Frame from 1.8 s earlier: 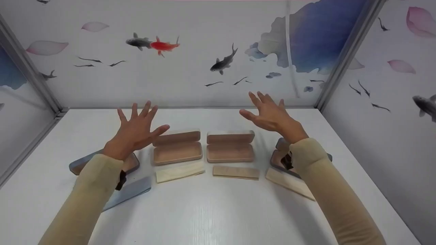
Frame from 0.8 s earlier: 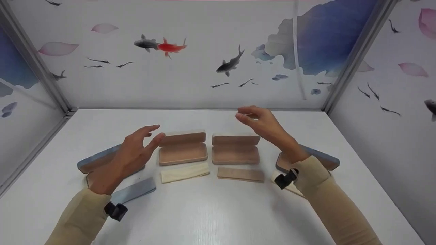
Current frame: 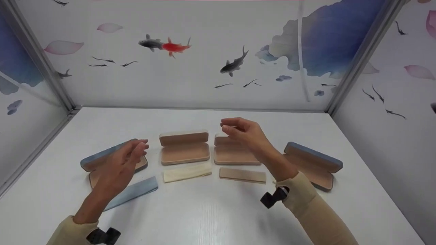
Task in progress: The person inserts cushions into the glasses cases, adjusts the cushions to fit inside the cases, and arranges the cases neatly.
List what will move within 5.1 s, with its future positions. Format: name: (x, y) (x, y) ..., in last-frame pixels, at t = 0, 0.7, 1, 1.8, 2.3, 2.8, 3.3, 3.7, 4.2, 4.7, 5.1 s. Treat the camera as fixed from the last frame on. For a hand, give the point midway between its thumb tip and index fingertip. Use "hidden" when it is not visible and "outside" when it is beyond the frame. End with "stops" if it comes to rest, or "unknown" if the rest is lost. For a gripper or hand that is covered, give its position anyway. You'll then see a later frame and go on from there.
light blue folded cloth: (131, 193) (131, 193) (131, 193) (131, 193) (131, 193) (131, 193) (129, 193) (129, 193) (129, 188) (125, 181) (121, 177)
left hand: (151, 145) (128, 159) (121, 167) (103, 188) (101, 196) (108, 197) (111, 199) (111, 199) (109, 192) (104, 187) (100, 184)
right hand: (226, 127) (195, 143) (183, 153) (167, 167) (158, 170) (154, 173) (154, 179) (155, 182) (156, 175) (154, 170) (151, 163)

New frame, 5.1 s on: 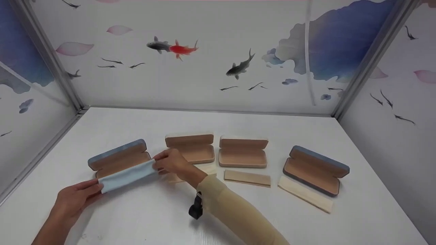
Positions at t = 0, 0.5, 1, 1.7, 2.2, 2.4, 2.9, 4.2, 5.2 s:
light blue folded cloth: (127, 176) (122, 171) (121, 169) (122, 170) (123, 170) (123, 169) (122, 170) stops
left hand: (106, 183) (105, 178) (100, 177) (103, 176) (102, 176) (101, 176) (101, 177) (94, 158) (98, 162)
right hand: (157, 164) (152, 159) (150, 155) (150, 155) (151, 154) (151, 154) (151, 154) (148, 143) (146, 146)

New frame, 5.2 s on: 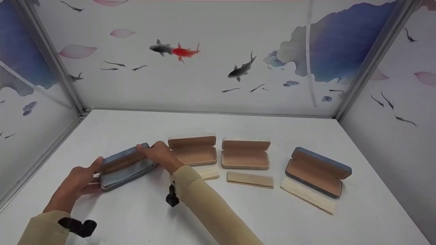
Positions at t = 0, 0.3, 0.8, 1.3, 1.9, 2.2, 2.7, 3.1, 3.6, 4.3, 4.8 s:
left hand: (102, 164) (103, 166) (104, 168) (105, 169) (107, 171) (108, 173) (108, 175) stops
right hand: (149, 148) (149, 149) (151, 151) (149, 156) (149, 158) (149, 160) (152, 158) (153, 159) stops

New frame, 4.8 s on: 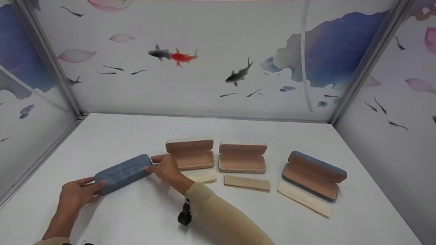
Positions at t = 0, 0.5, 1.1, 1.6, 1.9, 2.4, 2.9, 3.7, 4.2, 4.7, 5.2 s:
pale yellow folded cloth: (198, 177) (198, 177) (198, 177) (198, 177) (198, 177) (198, 177) (198, 177) (197, 179) (197, 180) (195, 174) (196, 168)
left hand: (104, 181) (108, 173) (132, 172) (152, 166) (162, 163) (174, 166) (177, 170) (180, 179) (180, 179) (178, 172) (177, 169)
right hand: (152, 163) (158, 163) (175, 164) (194, 159) (205, 158) (216, 161) (217, 167) (214, 173) (214, 178) (214, 174) (214, 166)

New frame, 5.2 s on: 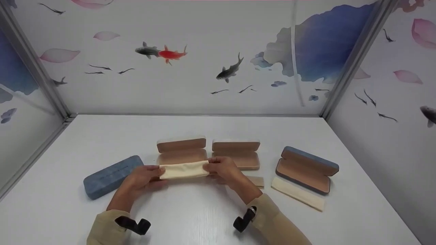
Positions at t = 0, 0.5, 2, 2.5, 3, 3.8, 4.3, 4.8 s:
pale yellow folded cloth: (184, 170) (183, 167) (182, 157) stops
left hand: (169, 169) (166, 167) (166, 156) (165, 158) (165, 159) (165, 159) (155, 151) (158, 146)
right hand: (207, 165) (207, 162) (207, 151) (207, 151) (207, 152) (207, 153) (212, 147) (207, 138)

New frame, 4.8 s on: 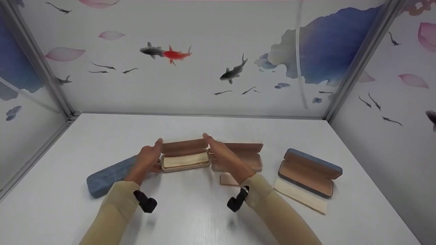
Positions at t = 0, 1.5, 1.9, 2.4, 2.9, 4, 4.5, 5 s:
left hand: (161, 146) (164, 146) (164, 146) (164, 145) (163, 146) (166, 153) (168, 153) (169, 157)
right hand: (210, 139) (209, 139) (209, 138) (208, 139) (206, 141) (207, 147) stops

